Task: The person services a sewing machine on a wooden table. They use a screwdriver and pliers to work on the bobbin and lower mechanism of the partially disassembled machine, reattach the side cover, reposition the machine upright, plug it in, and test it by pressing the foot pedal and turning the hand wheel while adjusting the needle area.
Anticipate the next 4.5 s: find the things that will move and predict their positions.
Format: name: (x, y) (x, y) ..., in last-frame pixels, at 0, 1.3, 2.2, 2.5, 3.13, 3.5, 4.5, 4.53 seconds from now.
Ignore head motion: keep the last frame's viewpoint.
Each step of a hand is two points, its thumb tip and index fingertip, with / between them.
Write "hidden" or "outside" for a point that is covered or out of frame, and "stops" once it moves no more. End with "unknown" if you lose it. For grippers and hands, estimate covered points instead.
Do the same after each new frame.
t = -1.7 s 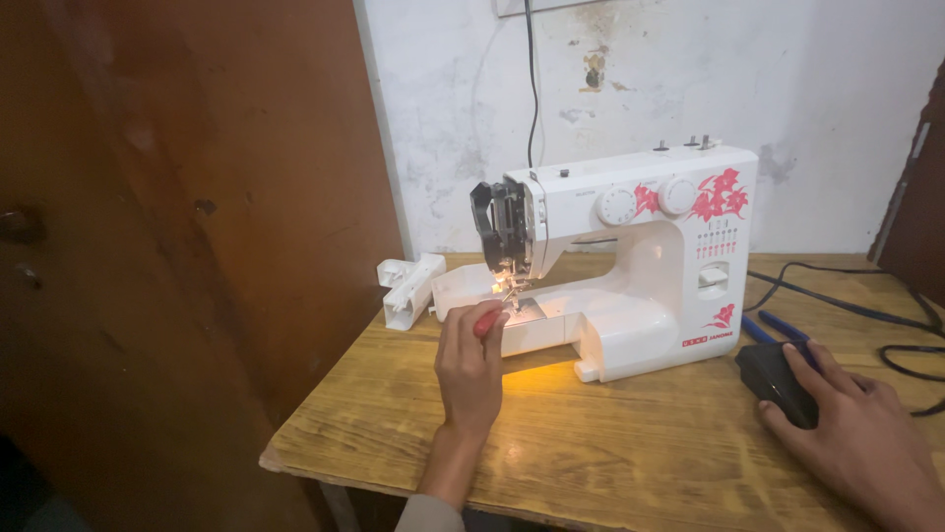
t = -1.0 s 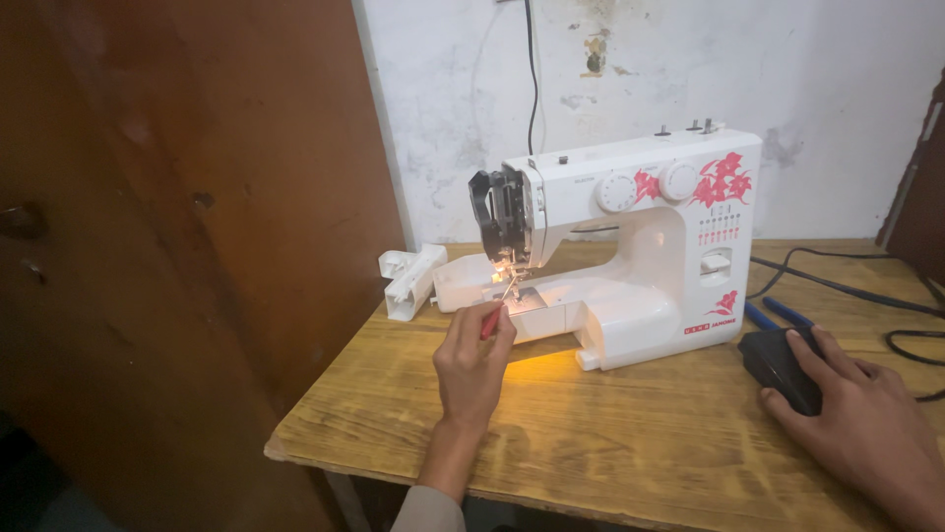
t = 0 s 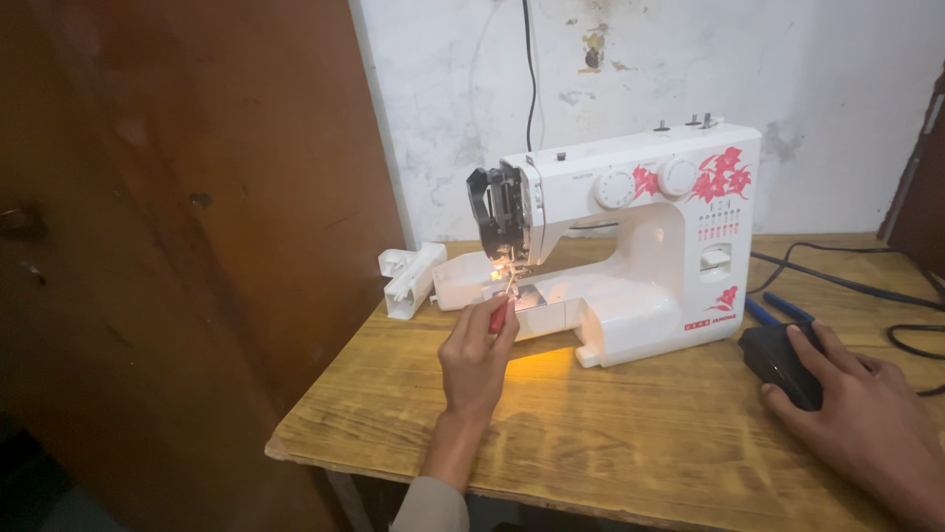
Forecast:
red-handled screwdriver: (501, 315) (501, 315) (501, 316) (500, 316) (499, 317) (476, 311) (442, 297) (442, 296)
left hand: (509, 309)/(501, 300) (511, 309)/(501, 301) (510, 310)/(502, 303) (512, 310)/(502, 303) (509, 310)/(500, 303) (488, 303)/(478, 302) (444, 289)/(450, 287) (443, 289)/(449, 288)

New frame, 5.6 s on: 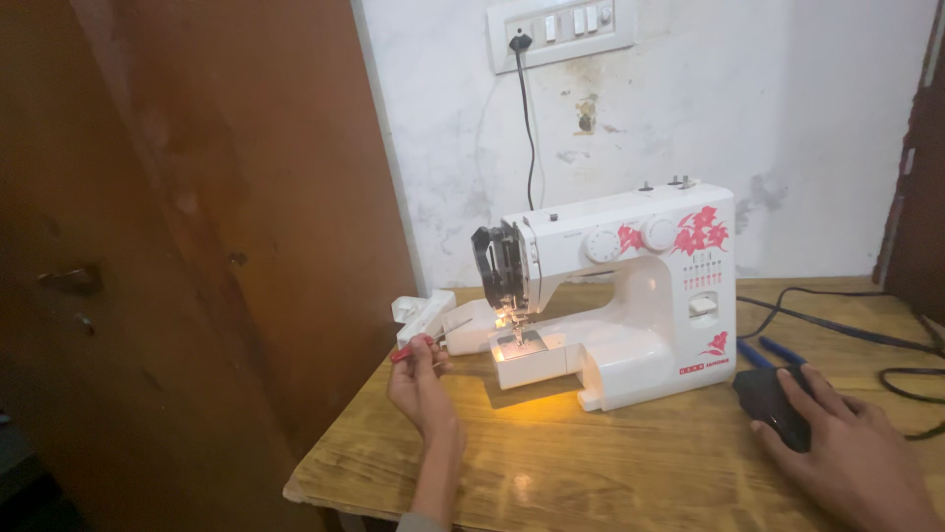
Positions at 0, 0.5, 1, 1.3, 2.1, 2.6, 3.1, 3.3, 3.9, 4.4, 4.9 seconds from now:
red-handled screwdriver: (424, 344) (432, 341) (414, 310) (431, 263) (464, 249) (463, 249) (461, 249) (461, 249) (432, 243) (461, 230) (453, 227)
left hand: (416, 339)/(428, 338) (423, 337)/(438, 337) (412, 306)/(421, 303) (433, 261)/(432, 256) (478, 247)/(467, 239) (476, 245)/(464, 239) (475, 245)/(464, 243) (474, 246)/(464, 243) (440, 233)/(432, 234) (468, 215)/(460, 226) (462, 216)/(453, 231)
right hand: (762, 431)/(795, 377) (761, 432)/(794, 375) (764, 432)/(795, 374) (762, 430)/(791, 371) (757, 434)/(788, 378) (753, 431)/(785, 377) (757, 434)/(788, 379) (752, 430)/(782, 374) (756, 435)/(782, 375) (752, 428)/(780, 372) (745, 428)/(773, 371)

